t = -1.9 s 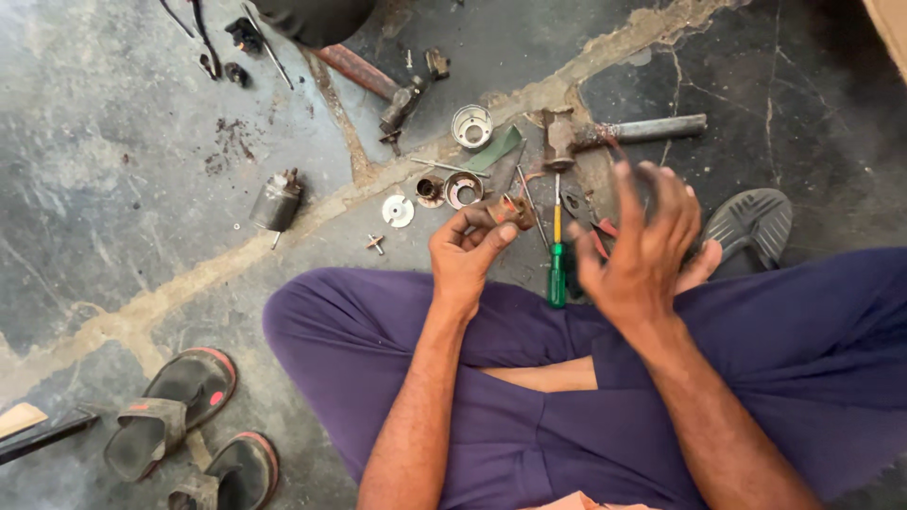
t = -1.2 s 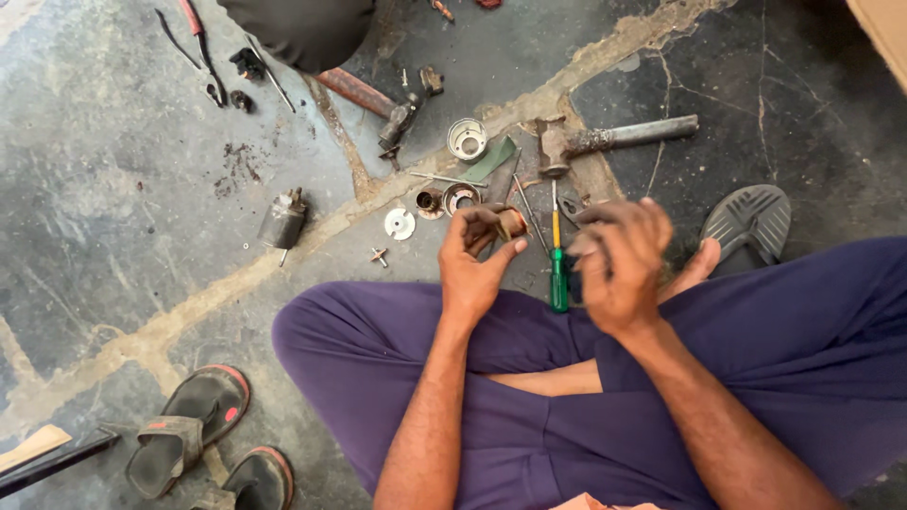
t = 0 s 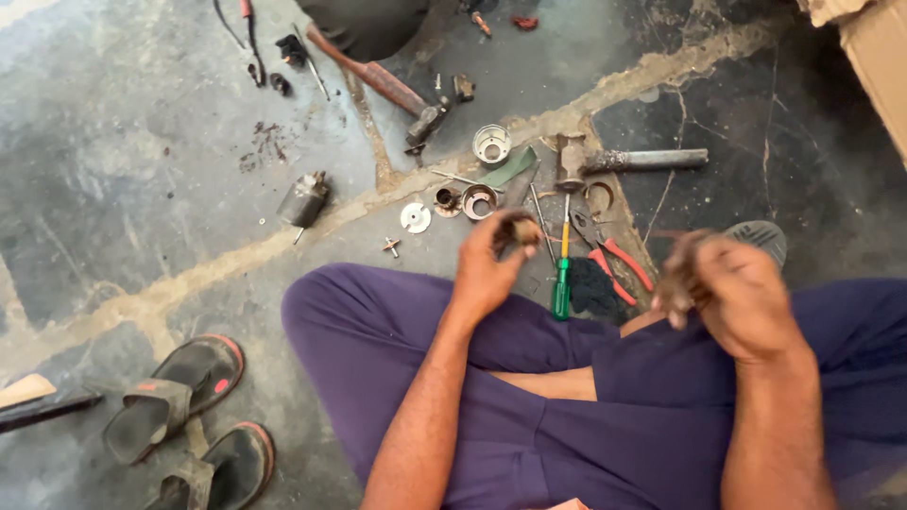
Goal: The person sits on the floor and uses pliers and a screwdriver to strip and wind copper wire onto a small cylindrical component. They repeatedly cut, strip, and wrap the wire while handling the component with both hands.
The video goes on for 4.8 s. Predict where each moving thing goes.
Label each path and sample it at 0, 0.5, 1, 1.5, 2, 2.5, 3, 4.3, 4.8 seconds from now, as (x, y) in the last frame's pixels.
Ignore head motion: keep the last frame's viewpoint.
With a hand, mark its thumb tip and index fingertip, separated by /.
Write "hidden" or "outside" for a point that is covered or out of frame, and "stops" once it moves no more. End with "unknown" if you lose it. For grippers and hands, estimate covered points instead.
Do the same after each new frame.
small copper coil spool: (520, 231) (517, 219) (680, 231) (532, 238) (538, 216) (558, 197) (553, 214) (516, 242) (454, 238)
long copper wire strand: (645, 235) (677, 214) (714, 267) (753, 147) (655, 184) (580, 212) (614, 193) hidden (600, 182)
left hand: (532, 251)/(526, 213) (501, 228)/(501, 202) (590, 279)/(569, 203) (550, 271)/(564, 200) (554, 236)/(557, 210) (538, 209)/(538, 189) (557, 232)/(551, 204) (526, 259)/(504, 223) (467, 253)/(438, 218)
right hand: (699, 246)/(685, 268) (902, 226)/(860, 213) (785, 262)/(753, 259) outside (586, 241)/(572, 173) (583, 231)/(576, 215) (645, 203)/(635, 197) (564, 249)/(561, 189) (755, 138)/(742, 148)

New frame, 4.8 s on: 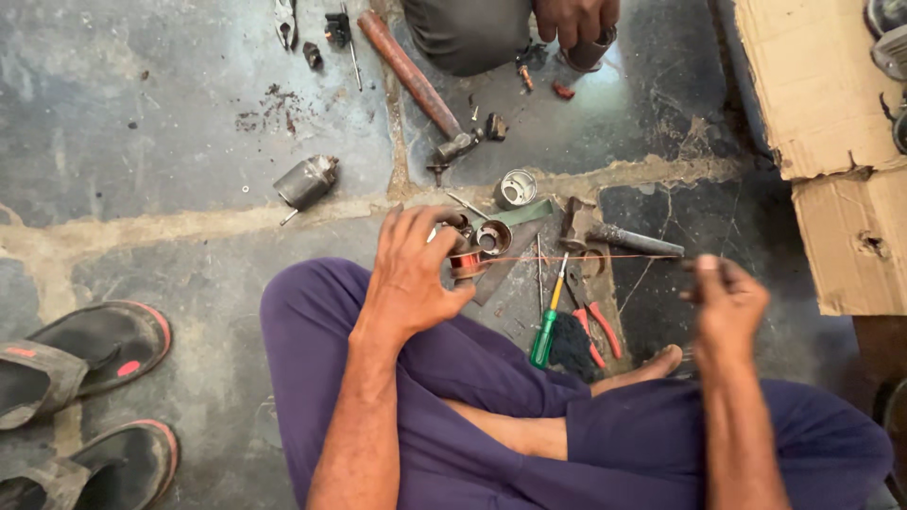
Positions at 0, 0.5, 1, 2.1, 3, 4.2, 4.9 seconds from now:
small copper coil spool: (465, 265) (482, 277) (472, 263) (463, 262) (483, 285) (495, 258) (509, 264)
long copper wire strand: (595, 256) (585, 257) (574, 257) (543, 253) (511, 289) (543, 268) (554, 276)
left hand: (471, 283)/(458, 242) (482, 293)/(479, 259) (475, 286)/(464, 246) (471, 283)/(460, 251) (486, 302)/(479, 270) (497, 272)/(483, 242) (512, 276)/(504, 253)
right hand: (707, 260)/(693, 265) (634, 266)/(678, 225) (629, 261)/(625, 268) (592, 261)/(591, 257) (502, 298)/(501, 265) (572, 277)/(573, 272) (577, 280)/(578, 276)

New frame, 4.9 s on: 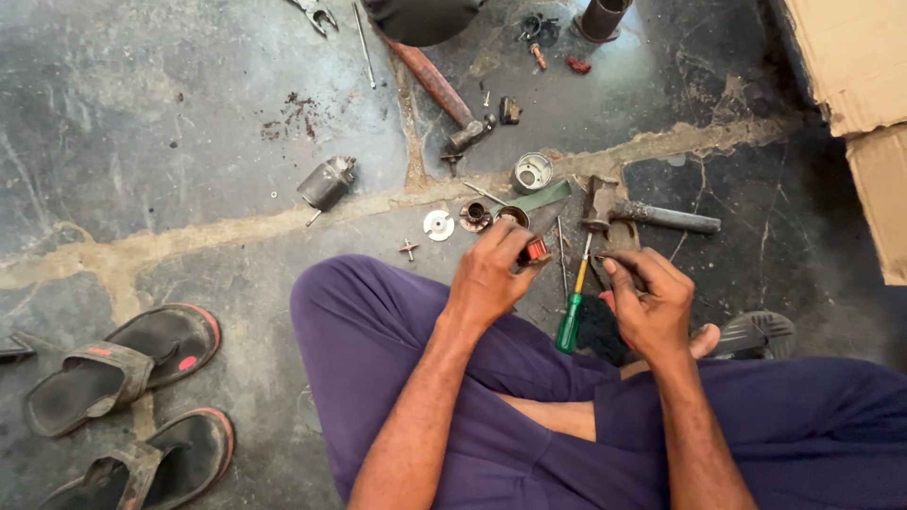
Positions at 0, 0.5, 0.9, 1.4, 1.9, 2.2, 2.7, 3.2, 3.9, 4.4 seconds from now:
small copper coil spool: (536, 251) (543, 248) (544, 248) (537, 246) (530, 256) (528, 246) (501, 274) (488, 269) (506, 247) (519, 259)
long copper wire strand: (584, 259) (584, 264) (595, 267) (580, 272) (574, 278) (571, 267) (528, 279) (506, 284) (548, 274) (575, 276)
left hand: (540, 262)/(530, 240) (541, 260)/(532, 239) (538, 257)/(535, 244) (533, 275)/(528, 254) (527, 285)/(522, 269) (518, 280)/(516, 232) (525, 250)/(519, 253) (487, 213)/(491, 253) (499, 229)/(506, 219) (504, 260)/(517, 238)
right hand: (610, 261)/(610, 257) (607, 273)/(606, 267) (627, 274)/(632, 270) (599, 286)/(607, 280) (587, 291)/(595, 278) (583, 287)/(586, 273) (567, 307)/(546, 279) (525, 315)/(516, 297) (576, 293)/(564, 279) (601, 293)/(599, 277)

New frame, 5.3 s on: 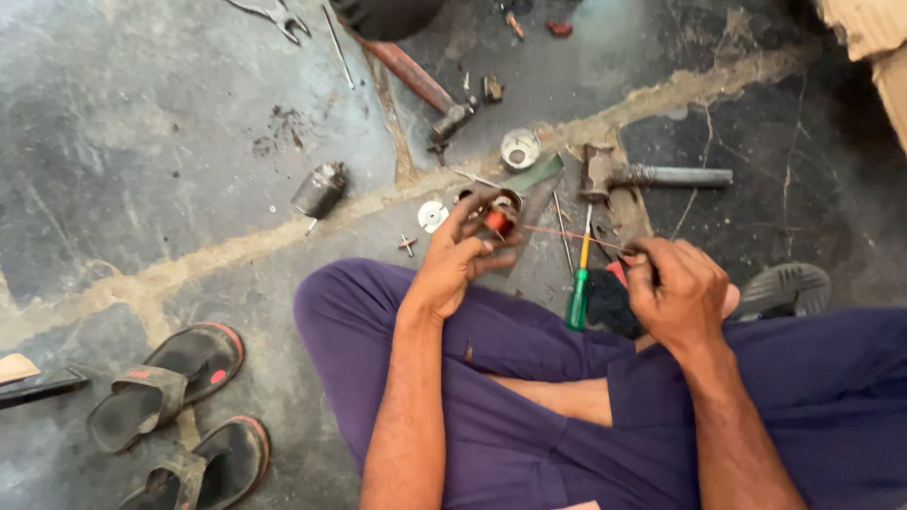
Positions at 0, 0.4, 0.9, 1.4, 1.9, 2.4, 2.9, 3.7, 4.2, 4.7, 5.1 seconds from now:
small copper coil spool: (497, 222) (526, 264) (457, 239) (421, 242) (404, 231) (494, 236) (516, 243) (476, 236) (499, 247) (477, 248) (478, 232)
long copper wire strand: (574, 235) (606, 232) (508, 273) (489, 304) (505, 303) (553, 245) (540, 251) (514, 275) (540, 263) (506, 275) (554, 251)
left hand: (492, 248)/(491, 197) (551, 287)/(534, 249) (434, 194)/(455, 223) (391, 202)/(419, 222) (366, 193)/(404, 213) (481, 217)/(495, 218) (538, 228)/(513, 243) (441, 188)/(482, 220) (482, 191)/(507, 233) (415, 201)/(475, 229) (414, 196)/(476, 211)
right hand: (640, 254)/(637, 246) (668, 244)/(651, 238) (558, 312)/(548, 300) (548, 358)/(538, 339) (569, 357)/(558, 337) (603, 282)/(606, 235) (546, 276)/(544, 250) (540, 293)/(534, 277) (572, 277)/(557, 266) (536, 308)/(530, 293) (603, 273)/(590, 261)

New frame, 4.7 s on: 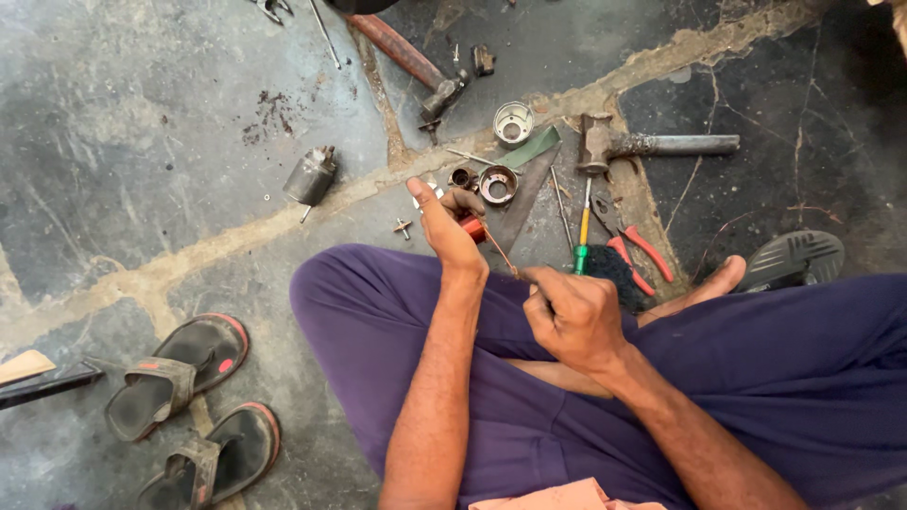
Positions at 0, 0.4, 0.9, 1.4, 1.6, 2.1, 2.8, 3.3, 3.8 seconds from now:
small copper coil spool: (473, 229) (471, 212) (467, 229) (483, 242) (485, 244) (498, 203) (477, 198) (499, 189) (556, 244)
long copper wire strand: (503, 256) (554, 228) (531, 231) (540, 236) (542, 237) (572, 214) (580, 231) (621, 226) (676, 213)
left hand: (404, 184)/(471, 208) (403, 178)/(470, 190) (358, 222)/(461, 222) (382, 254)/(480, 239) (397, 264)/(484, 246) (520, 215)/(510, 180) (466, 191)/(481, 169) (514, 211)/(494, 154) (557, 268)/(560, 206)
right hand: (536, 290)/(529, 275) (606, 250)/(591, 237) (597, 246)/(589, 238) (594, 245)/(589, 237) (594, 248)/(587, 237) (631, 231)/(623, 221) (634, 245)/(618, 237) (677, 238)/(658, 232) (760, 206)/(739, 201)

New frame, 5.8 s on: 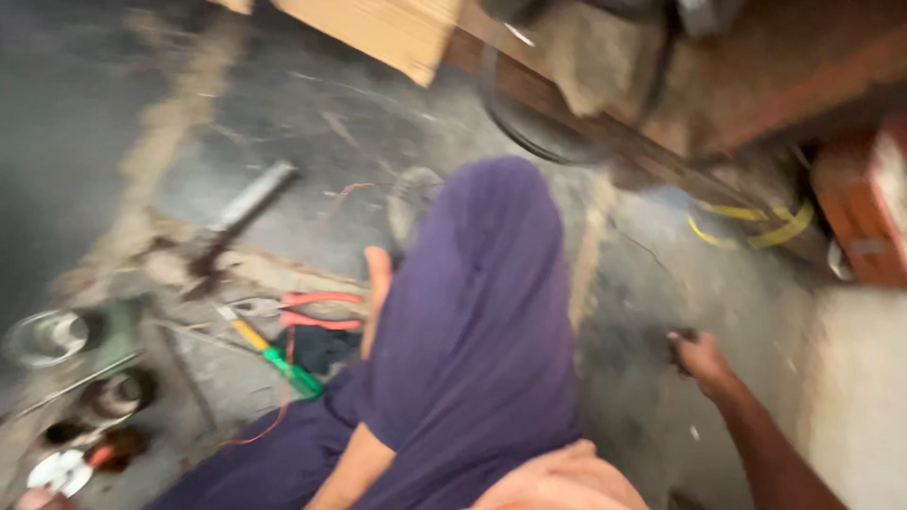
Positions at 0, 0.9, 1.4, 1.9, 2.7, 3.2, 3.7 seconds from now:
long copper wire strand: (283, 404) (227, 324) (193, 344) (210, 369) (113, 483) outside outside
left hand: (171, 441)/(125, 445) (256, 476)/(288, 435) outside outside outside outside outside/(110, 509)
right hand: (667, 329)/(667, 341) (185, 242)/(161, 222) (245, 254)/(243, 237) (209, 448)/(187, 416) (175, 480)/(103, 483) outside outside

